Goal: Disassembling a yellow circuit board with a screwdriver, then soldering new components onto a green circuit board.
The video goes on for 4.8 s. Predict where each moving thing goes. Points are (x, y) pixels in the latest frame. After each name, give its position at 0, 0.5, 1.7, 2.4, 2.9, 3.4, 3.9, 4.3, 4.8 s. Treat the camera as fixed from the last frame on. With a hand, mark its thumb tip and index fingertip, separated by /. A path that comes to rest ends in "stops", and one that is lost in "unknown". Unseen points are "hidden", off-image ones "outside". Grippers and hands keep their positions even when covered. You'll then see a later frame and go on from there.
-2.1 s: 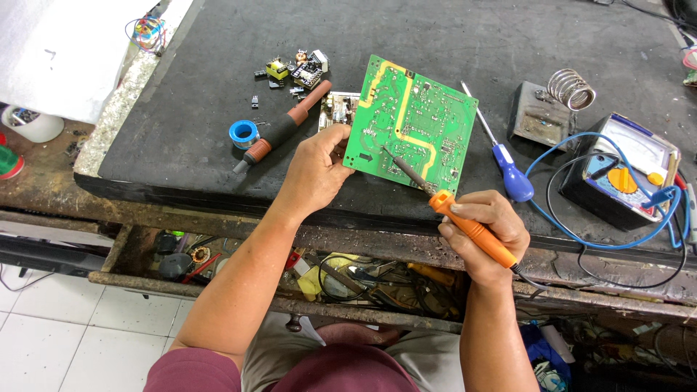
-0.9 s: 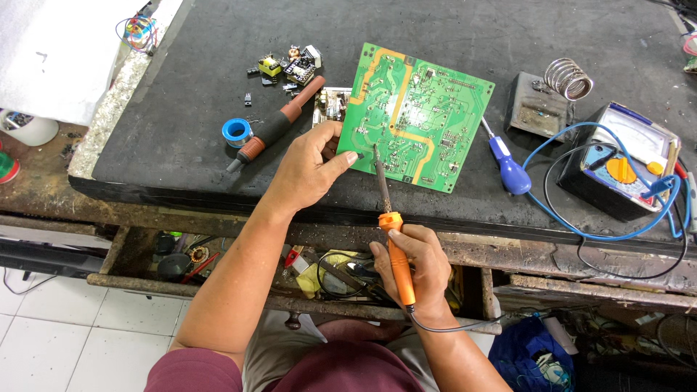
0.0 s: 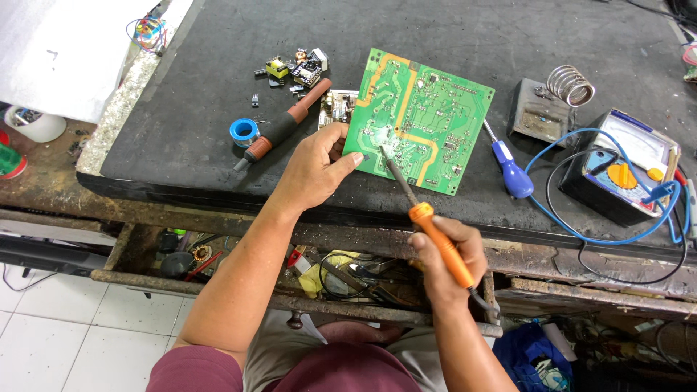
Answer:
green and yellow circuit board: (418, 121) (417, 121) (391, 128) (391, 128) (391, 128) (391, 128) (391, 128) (396, 125) (428, 198)
orange soldering iron: (426, 220) (430, 218) (441, 211) (459, 215) (423, 192) (424, 190) (451, 183) (480, 133) (548, 154)
blue solder wire spool: (244, 134) (244, 134) (244, 134) (223, 115) (377, 209) (366, 227) (339, 205) (320, 137) (324, 208)
left hand: (358, 156)/(358, 144) (358, 155)/(358, 145) (316, 143)/(309, 138) (245, 120)/(242, 105) (387, 228)/(381, 196) (371, 242)/(391, 213) (361, 189)/(356, 199) (343, 144)/(330, 129) (358, 192)/(341, 202)
right hand: (415, 238)/(435, 224) (424, 234)/(444, 222) (439, 220)/(452, 209) (456, 229)/(470, 210) (395, 222)/(422, 187) (403, 211)/(427, 193) (422, 199)/(449, 180) (454, 160)/(478, 125) (514, 188)/(550, 166)

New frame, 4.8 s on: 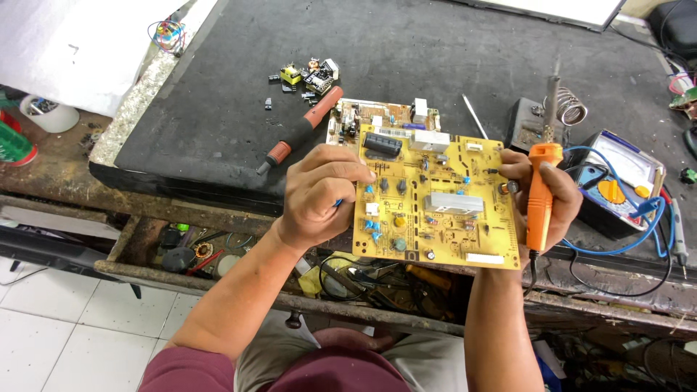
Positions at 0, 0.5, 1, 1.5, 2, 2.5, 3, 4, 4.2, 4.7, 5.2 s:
green and yellow circuit board: (433, 199) (435, 201) (450, 199) (440, 200) (432, 162) (419, 162) (416, 145) stops
orange soldering iron: (544, 163) (545, 165) (546, 163) (545, 163) (541, 160) (506, 157) (486, 155) (446, 193) (460, 192) (462, 209) (458, 216)
blue solder wire spool: (338, 203) (341, 204) (336, 202) (334, 188) (333, 177) (336, 162) (335, 158) (371, 221) (339, 182) (336, 158) (346, 167)
left hand: (368, 190)/(352, 198) (368, 190)/(353, 200) (364, 184)/(356, 193) (360, 182)/(359, 196) (368, 174)/(351, 174) (359, 157)/(354, 158) (359, 161)/(357, 153) (397, 216)/(396, 218) (366, 172)/(362, 179) (356, 155)/(351, 159) (367, 166)/(360, 169)
right hand: (513, 195)/(546, 175) (514, 201)/(547, 177) (530, 210)/(550, 175) (517, 200)/(546, 176) (495, 179)/(545, 165) (467, 171)/(498, 148) (437, 191)/(475, 154) (419, 212)/(447, 197) (438, 213)/(462, 193) (459, 215)/(477, 209) (451, 224)/(469, 219)

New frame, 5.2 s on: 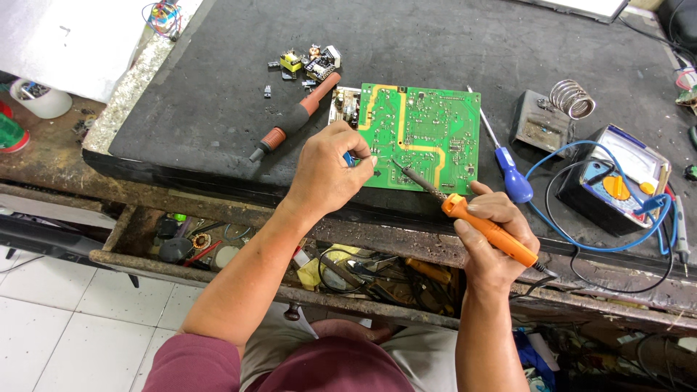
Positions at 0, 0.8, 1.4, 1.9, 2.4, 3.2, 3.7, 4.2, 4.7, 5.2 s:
orange soldering iron: (463, 210) (458, 211) (453, 211) (450, 216) (448, 215) (448, 217) (443, 220) (447, 219) (448, 218) (458, 224)
blue solder wire spool: (348, 159) (350, 161) (351, 160) (354, 161) (351, 159) (353, 163) (354, 163) (316, 149) (281, 137) (281, 137)
red and black desoldering pump: (294, 119) (294, 119) (294, 119) (294, 119) (294, 119) (294, 119) (294, 119) (282, 104) (277, 97) (277, 97)
left hand: (370, 158)/(363, 161) (373, 161)/(366, 165) (373, 162)/(368, 165) (375, 162)/(369, 165) (374, 161)/(369, 162) (375, 162)/(371, 163) (377, 163)/(371, 164) (312, 131)/(305, 129) (355, 151)/(351, 153) (358, 156)/(383, 131)
right hand: (455, 219)/(473, 213) (448, 221)/(465, 214) (444, 222)/(458, 214) (443, 226)/(451, 220) (444, 227)/(452, 220) (443, 228)/(450, 219) (436, 235)/(443, 225) (438, 235)/(446, 223) (441, 232)/(451, 220) (447, 237)/(463, 226)

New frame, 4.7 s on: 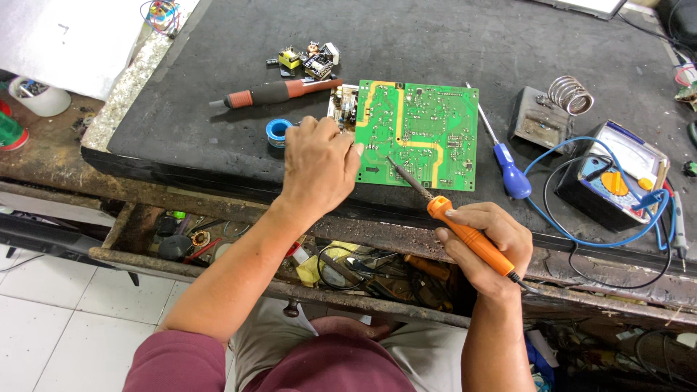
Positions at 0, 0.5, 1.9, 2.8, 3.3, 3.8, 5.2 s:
orange soldering iron: (446, 213) (457, 220) (461, 225) (470, 232) (454, 241) stops
left hand: (354, 147)/(350, 149) (357, 152)/(382, 128) (399, 174)/(399, 154) (403, 164)/(411, 150) (405, 164)/(411, 148) (403, 172)/(408, 160) (406, 175)/(406, 159)
right hand: (440, 228)/(450, 216) (446, 232)/(462, 221) (448, 241)/(469, 231) (460, 245)/(479, 236) (448, 253)/(447, 251) (450, 252)/(451, 247) (444, 249)/(452, 247)

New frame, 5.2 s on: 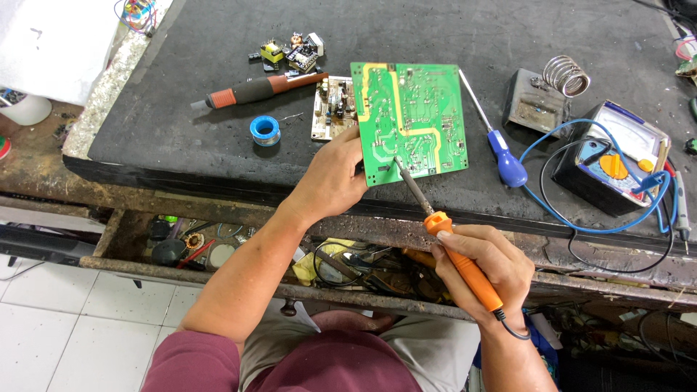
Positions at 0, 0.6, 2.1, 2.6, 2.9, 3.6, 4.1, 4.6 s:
green and yellow circuit board: (409, 123) (405, 126) (378, 86) (370, 96) (372, 93) (359, 253) (372, 275) (384, 143)
orange soldering iron: (444, 233) (472, 222) (485, 194) (436, 220) (430, 217) (493, 205) (465, 210) (484, 184)
left hand: (393, 170)/(393, 153) (340, 166)/(335, 153) (314, 145)/(314, 134) (318, 139)/(320, 135) (319, 144)/(322, 138) (342, 184)/(339, 205) (386, 286)/(380, 279) (343, 121)/(348, 130)
right hand: (435, 245)/(443, 243) (458, 243)/(479, 224) (438, 227)/(474, 198) (447, 243)/(449, 216) (437, 237)/(448, 212) (463, 239)/(493, 210) (441, 241)/(462, 219) (419, 216)/(473, 187)

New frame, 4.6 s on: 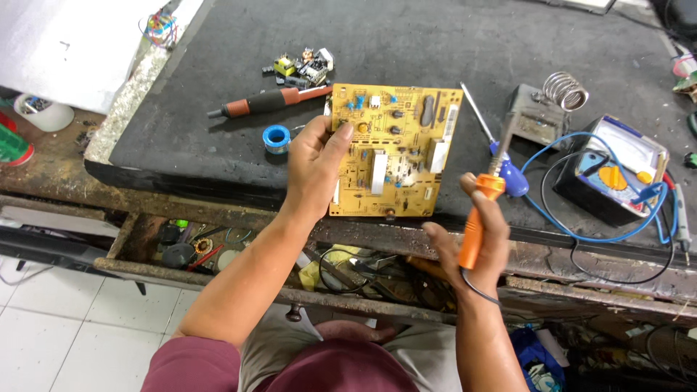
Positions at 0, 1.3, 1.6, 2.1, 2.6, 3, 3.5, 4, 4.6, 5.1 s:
green and yellow circuit board: (392, 150) (395, 153) (396, 152) (394, 154) (394, 154) (395, 154) (388, 157) (374, 168) (413, 156) (405, 176)
orange soldering iron: (488, 191) (456, 186) (457, 186) (455, 187) (455, 186) (456, 187) (457, 189) (451, 188) (484, 174) (466, 183)
left hand: (353, 129)/(357, 138) (392, 113)/(394, 110) (392, 113)/(392, 111) (384, 110)/(388, 113) (384, 128)/(385, 127) (397, 116)/(408, 95) (417, 134)/(421, 112) (403, 139)/(393, 105) (376, 119)/(371, 124) (357, 165)/(337, 157)
right hand: (425, 221)/(477, 193) (410, 213)/(441, 189) (410, 213)/(440, 189) (409, 213)/(439, 189) (409, 216)/(439, 192) (410, 215)/(440, 191) (415, 219)/(443, 197) (411, 223)/(437, 198) (426, 214)/(475, 182) (426, 220)/(456, 188)

